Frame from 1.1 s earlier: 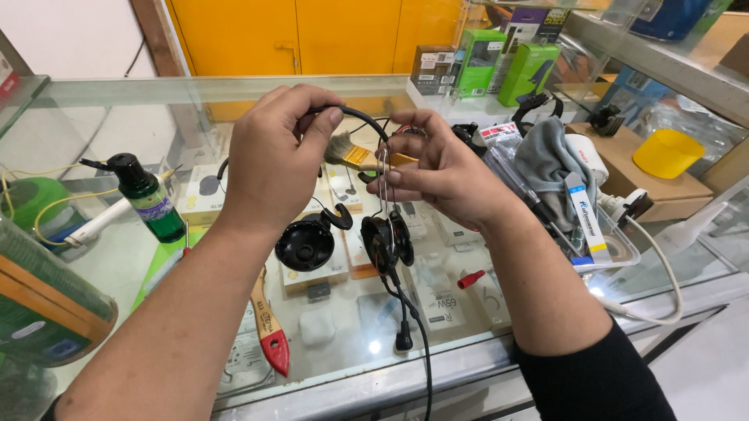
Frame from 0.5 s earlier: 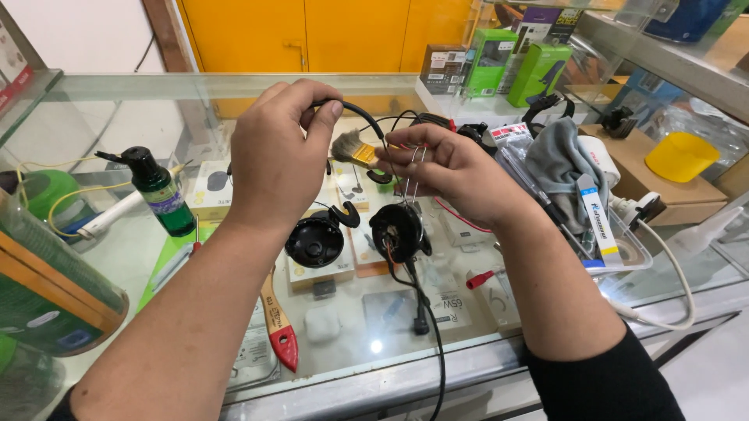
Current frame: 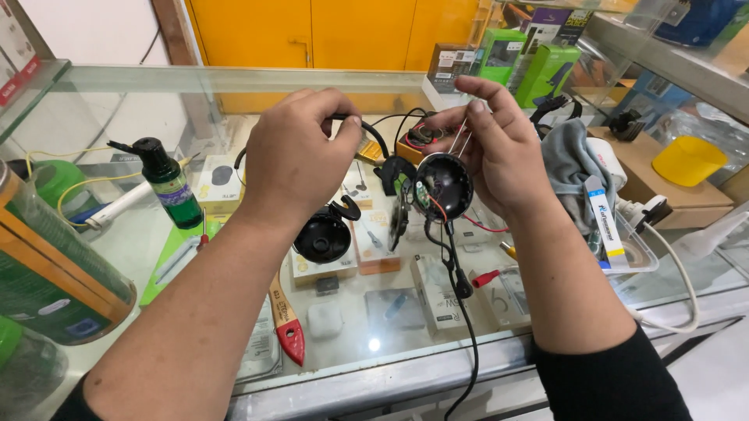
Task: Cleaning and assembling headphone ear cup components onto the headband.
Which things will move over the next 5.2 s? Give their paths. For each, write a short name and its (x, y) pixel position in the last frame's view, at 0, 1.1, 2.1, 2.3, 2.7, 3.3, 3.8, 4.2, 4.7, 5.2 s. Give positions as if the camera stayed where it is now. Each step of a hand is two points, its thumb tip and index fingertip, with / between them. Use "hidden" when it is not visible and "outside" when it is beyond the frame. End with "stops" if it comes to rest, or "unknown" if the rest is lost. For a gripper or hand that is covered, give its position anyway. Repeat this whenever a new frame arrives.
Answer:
black curved headband tube: (367, 127) (388, 164) (453, 256) (446, 242) (445, 222) (435, 256) (436, 257) (438, 269) (435, 247) (431, 222)
black ear cup with metal slider and cable: (442, 186) (487, 186) (523, 156) (508, 159) (508, 160) (505, 170) (505, 180) (506, 181) (506, 175) (501, 162)
round black speaker plate: (399, 222) (433, 227) (492, 227) (484, 234) (479, 232) (439, 214) (440, 220) (455, 231) (471, 256) (472, 248)
black ear cup shell with hook: (322, 237) (322, 237) (390, 206) (415, 198) (404, 224) stops
left hand: (346, 123)/(356, 130) (368, 151)/(375, 159) (431, 263)/(453, 255) (422, 251)/(434, 244) (456, 234)/(460, 219) (418, 185)/(424, 203) (426, 193)/(430, 193) (440, 208)/(439, 216) (459, 279)/(430, 277) (402, 218)/(391, 229)
right hand: (473, 105)/(460, 88) (516, 81)/(511, 50) (569, 78)/(569, 59) (555, 84)/(556, 64) (558, 81)/(559, 59) (544, 78)/(539, 50) (541, 77)/(535, 44) (540, 75)/(537, 40) (552, 73)/(551, 40) (567, 79)/(572, 49)

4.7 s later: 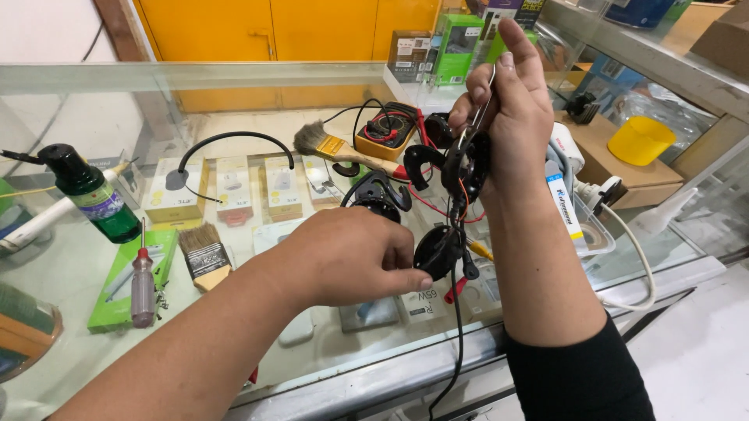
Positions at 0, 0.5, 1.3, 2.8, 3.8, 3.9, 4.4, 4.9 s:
black curved headband tube: (395, 247) (388, 222) (378, 144) (295, 78) (288, 83) (284, 79) (283, 76) (287, 83)
black ear cup with metal slider and cable: (466, 166) (461, 153) (478, 190) (386, 232) (415, 224) (407, 224) (419, 224) (421, 225)
round black speaker plate: (437, 251) (433, 245) (436, 271) stops
left hand: (423, 278)/(394, 277) (357, 219)/(345, 232) (367, 155)/(358, 179) (280, 76)/(293, 100) (267, 87)/(282, 91) (265, 83)/(280, 87) (264, 80)/(277, 81) (272, 88)/(287, 91)
right hand: (504, 58)/(501, 24) (520, 64)/(524, 33) (512, 58)/(437, 48) (385, 194)/(366, 124) (391, 188)/(376, 173) (377, 186)/(357, 181) (392, 188)/(361, 208) (394, 224)/(359, 197)

